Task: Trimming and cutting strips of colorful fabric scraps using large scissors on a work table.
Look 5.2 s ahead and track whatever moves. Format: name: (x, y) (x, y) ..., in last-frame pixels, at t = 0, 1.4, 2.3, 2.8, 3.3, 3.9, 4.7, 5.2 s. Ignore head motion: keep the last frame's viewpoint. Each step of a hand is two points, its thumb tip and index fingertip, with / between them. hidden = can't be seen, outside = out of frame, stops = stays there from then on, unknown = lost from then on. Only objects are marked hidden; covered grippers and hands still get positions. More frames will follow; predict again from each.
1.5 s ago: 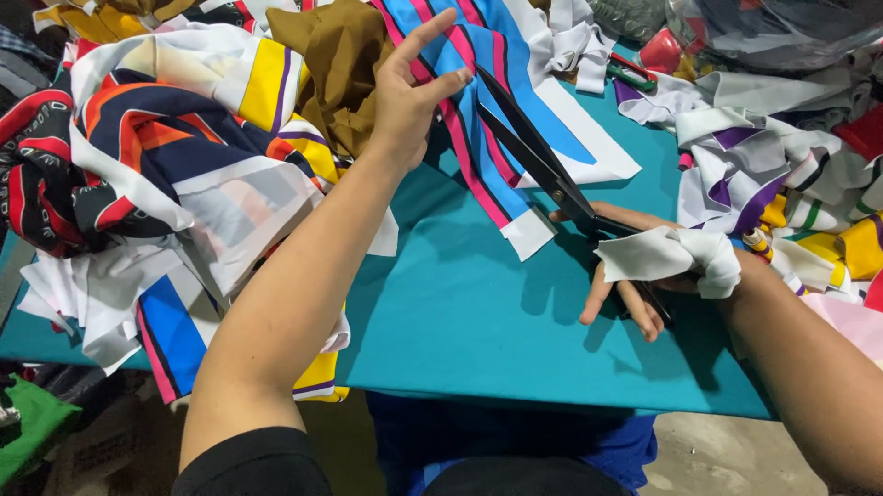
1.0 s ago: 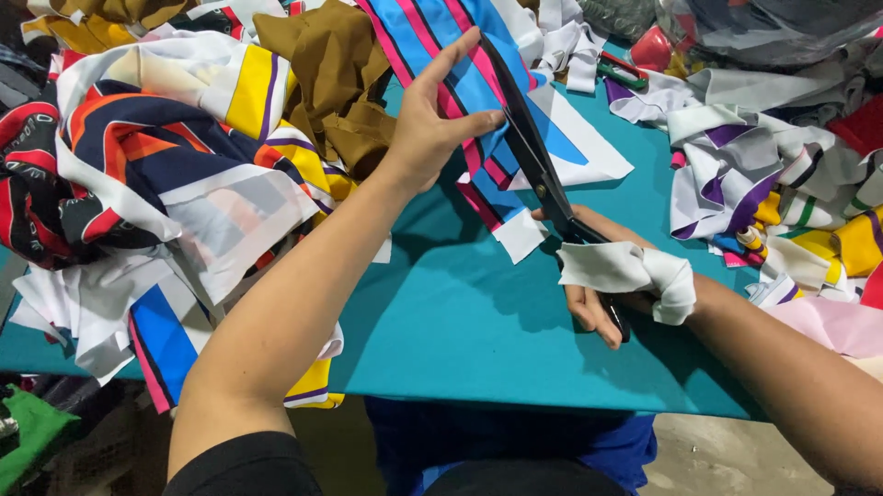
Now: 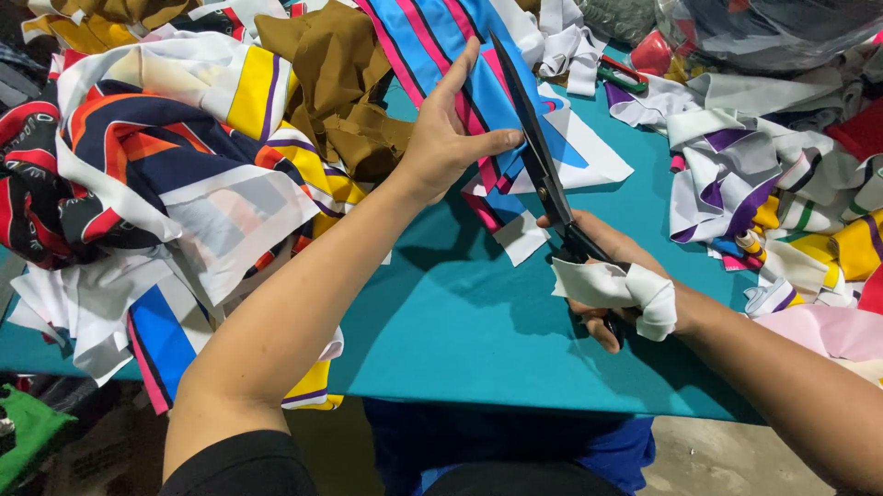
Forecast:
left hand: (514, 135)/(476, 43) (507, 122)/(481, 35) (509, 131)/(475, 33) (515, 136)/(477, 35) (512, 133)/(479, 35) (498, 118)/(480, 36) (500, 124)/(479, 36) (490, 94)/(475, 34)

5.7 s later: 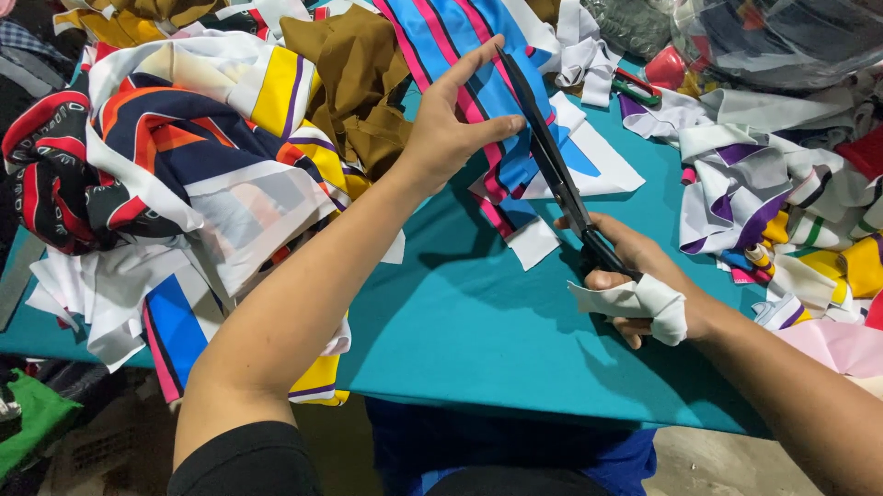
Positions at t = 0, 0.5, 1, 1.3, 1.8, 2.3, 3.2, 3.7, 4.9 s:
large black scissors: (567, 193) (562, 191) (568, 189) (567, 190) (566, 190) (564, 190) (570, 192) (640, 126) (635, 192)
blue and pink striped fabric: (502, 99) (499, 96) (503, 97) (502, 96) (502, 95) (499, 93) (501, 98) (515, 79) (474, 71)
left hand: (518, 121)/(499, 45) (519, 113)/(498, 38) (522, 120)/(494, 35) (525, 124)/(497, 35) (526, 124)/(496, 31) (518, 116)/(491, 28) (498, 88)/(487, 28) (502, 106)/(489, 41) (487, 115)/(474, 129)
right hand: (590, 274)/(561, 222) (577, 279)/(551, 221) (586, 273)/(561, 223) (590, 276)/(556, 229) (577, 283)/(552, 227) (587, 281)/(553, 230) (578, 282)/(561, 218) (613, 223)/(662, 127) (748, 255)/(638, 220)

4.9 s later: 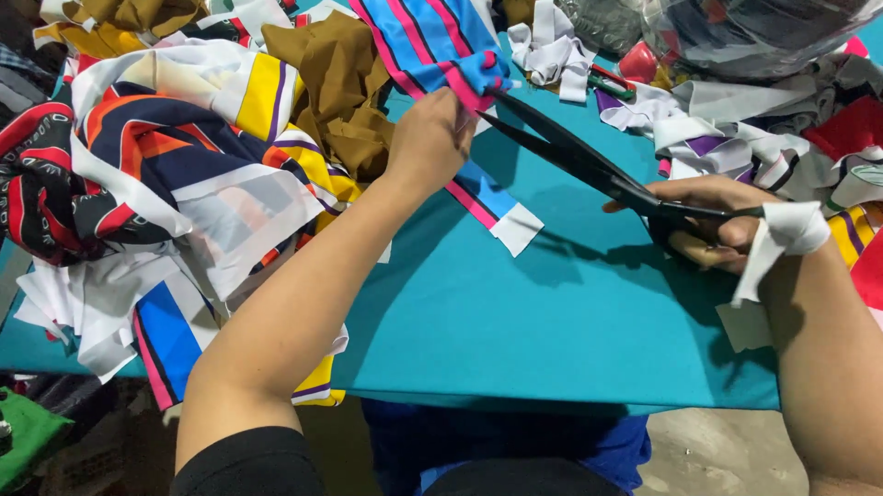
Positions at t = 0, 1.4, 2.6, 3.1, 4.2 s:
large black scissors: (614, 182) (627, 46) (599, 111) (610, 117) (574, 137)
blue and pink striped fabric: (455, 72) (494, 132) (488, 125) (499, 140) (490, 131)
left hand: (469, 114)/(457, 127) (531, 213)/(549, 211) (561, 207)/(558, 221) (535, 131)/(517, 146) (534, 227)/(512, 220)
right hand: (721, 236)/(618, 209) (598, 169)/(649, 84) (590, 218)/(620, 135) (584, 199)/(620, 139) (573, 226)/(601, 147)

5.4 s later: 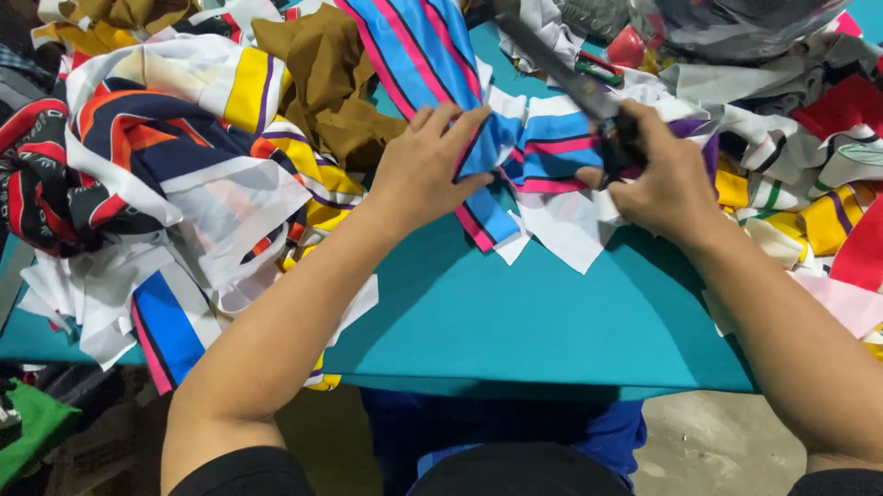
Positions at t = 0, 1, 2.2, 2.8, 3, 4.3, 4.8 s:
large black scissors: (590, 96) (595, 93) (603, 85) (607, 79) (610, 80) (592, 107) (584, 174)
blue and pink striped fabric: (476, 124) (484, 126) (498, 124) (506, 117) (518, 116) (499, 113) (492, 112)
left hand: (490, 176)/(485, 110) (493, 165)/(492, 149) (509, 152)/(468, 181) (530, 151)/(501, 87) (523, 132)/(541, 108) (477, 107)/(505, 90) (462, 90)/(453, 40)
right hand: (580, 183)/(614, 107) (589, 179)/(623, 107) (600, 165)/(630, 94) (585, 170)/(616, 100) (588, 166)/(626, 95) (615, 165)/(566, 121) (687, 208)/(612, 185)

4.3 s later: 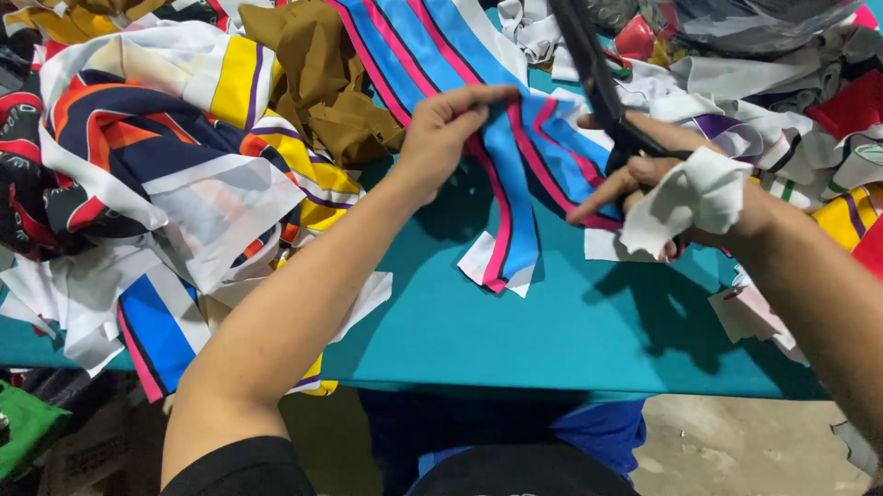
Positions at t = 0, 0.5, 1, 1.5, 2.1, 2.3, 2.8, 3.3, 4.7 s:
large black scissors: (607, 110) (595, 179) (549, 184) (539, 190) (547, 192) stops
left hand: (480, 107)/(511, 89) (465, 88)/(456, 34) (476, 96)/(451, 31) (474, 118)/(456, 26) (479, 103)/(465, 41) (491, 114)/(468, 37) (504, 126)/(464, 37) stops
right hand: (632, 173)/(577, 124) (706, 218)/(624, 191) (640, 232)/(562, 237) (621, 261)/(533, 206) (631, 259)/(541, 225) (631, 261)/(539, 223) (612, 271)/(543, 227) (595, 271)/(541, 226) (599, 272)/(539, 229)

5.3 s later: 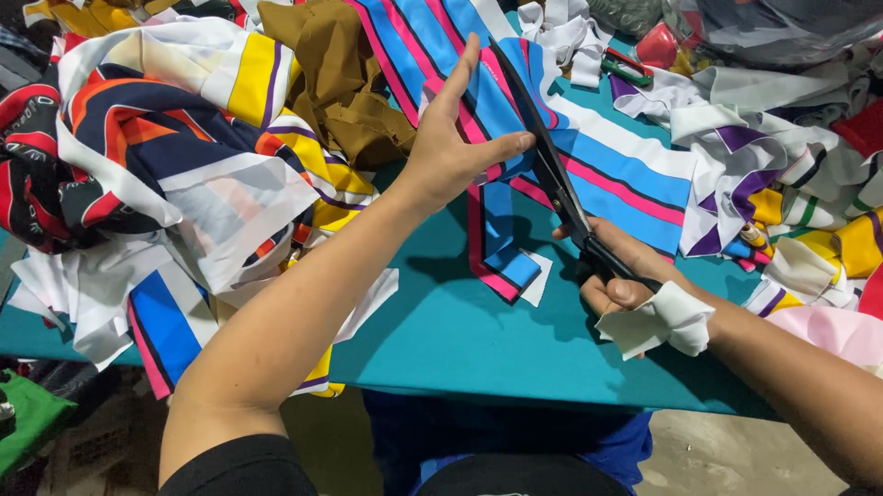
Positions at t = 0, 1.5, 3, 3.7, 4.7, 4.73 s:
left hand: (527, 135)/(476, 38) (517, 127)/(477, 30) (520, 127)/(480, 34) (499, 105)/(486, 39) (494, 92)/(476, 30) (493, 91)/(475, 30)
right hand: (612, 286)/(552, 238) (613, 291)/(551, 236) (605, 288)/(553, 235) (591, 284)/(554, 222) stops

